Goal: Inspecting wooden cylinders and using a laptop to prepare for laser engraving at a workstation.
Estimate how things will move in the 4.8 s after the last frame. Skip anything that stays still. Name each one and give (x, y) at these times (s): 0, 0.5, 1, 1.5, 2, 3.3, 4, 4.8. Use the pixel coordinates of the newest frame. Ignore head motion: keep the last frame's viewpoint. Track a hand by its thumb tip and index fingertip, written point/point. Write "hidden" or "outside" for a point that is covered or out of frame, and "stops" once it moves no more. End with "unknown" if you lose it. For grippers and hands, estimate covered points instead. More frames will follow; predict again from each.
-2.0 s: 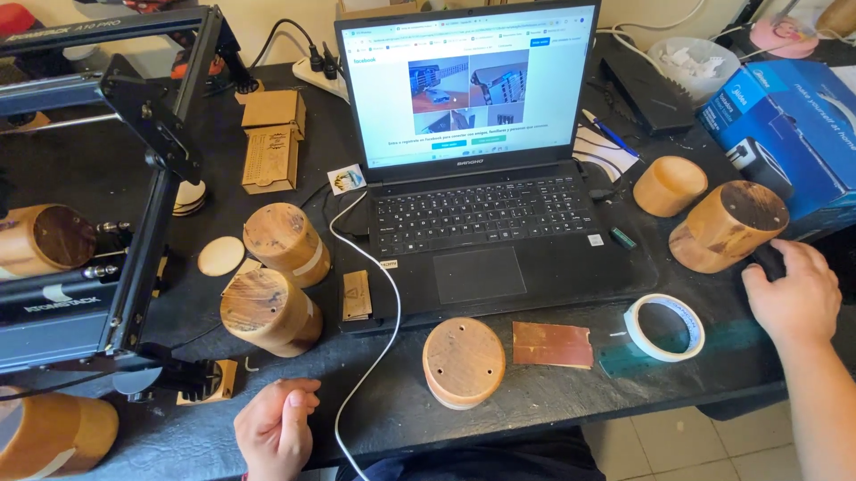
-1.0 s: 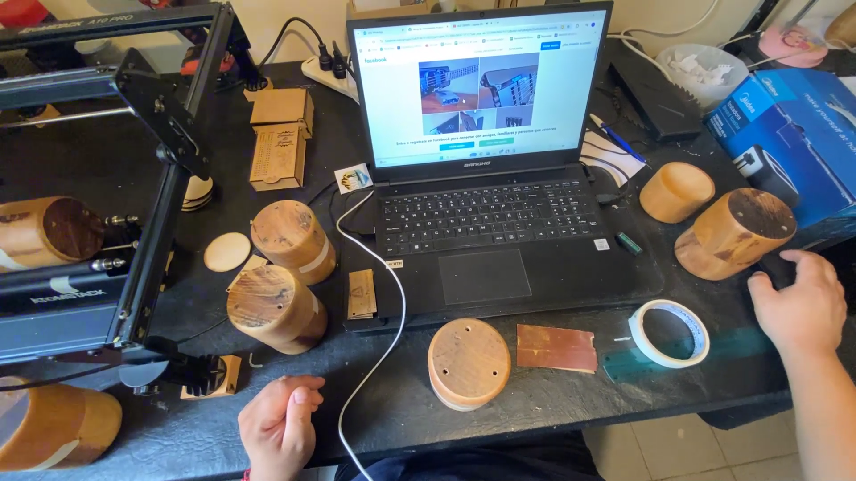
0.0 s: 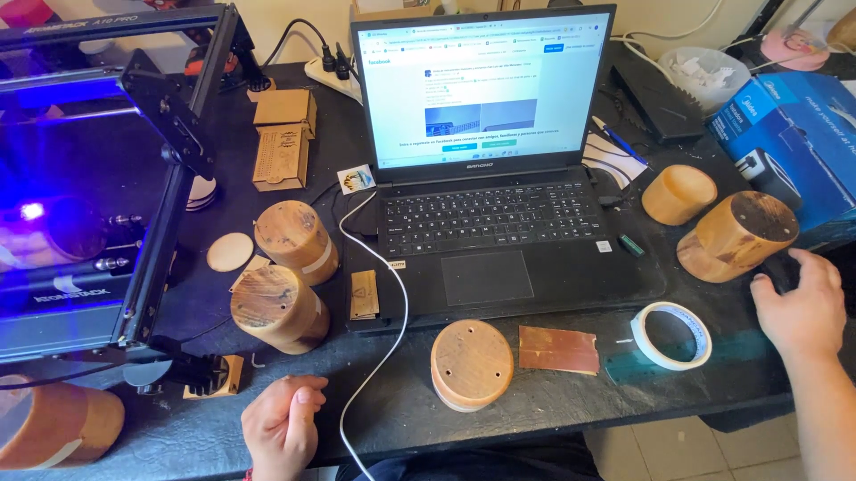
left hand: (300, 386)/(323, 401) (301, 385)/(322, 383) stops

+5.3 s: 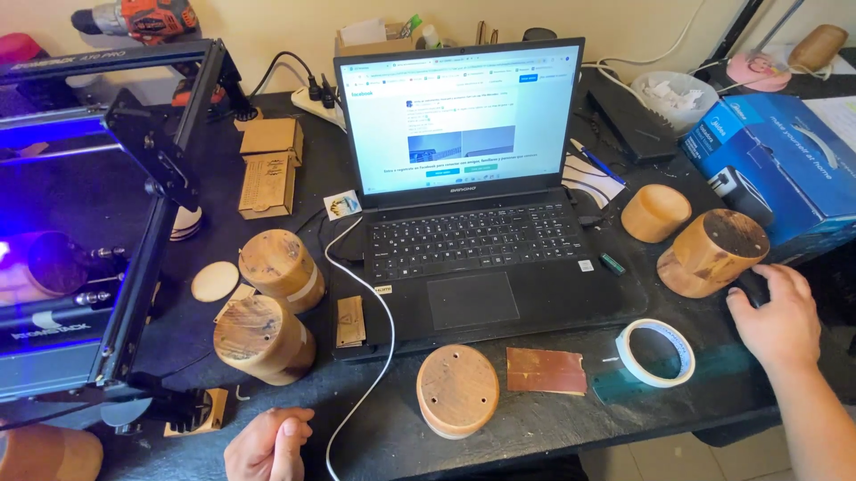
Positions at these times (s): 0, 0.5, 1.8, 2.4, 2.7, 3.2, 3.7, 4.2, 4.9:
left hand: (290, 416)/(313, 415) (290, 415)/(312, 417) (293, 410)/(316, 410) (292, 407)/(315, 410) (290, 410)/(314, 410) (295, 408)/(314, 412) (300, 405)/(317, 412) stops

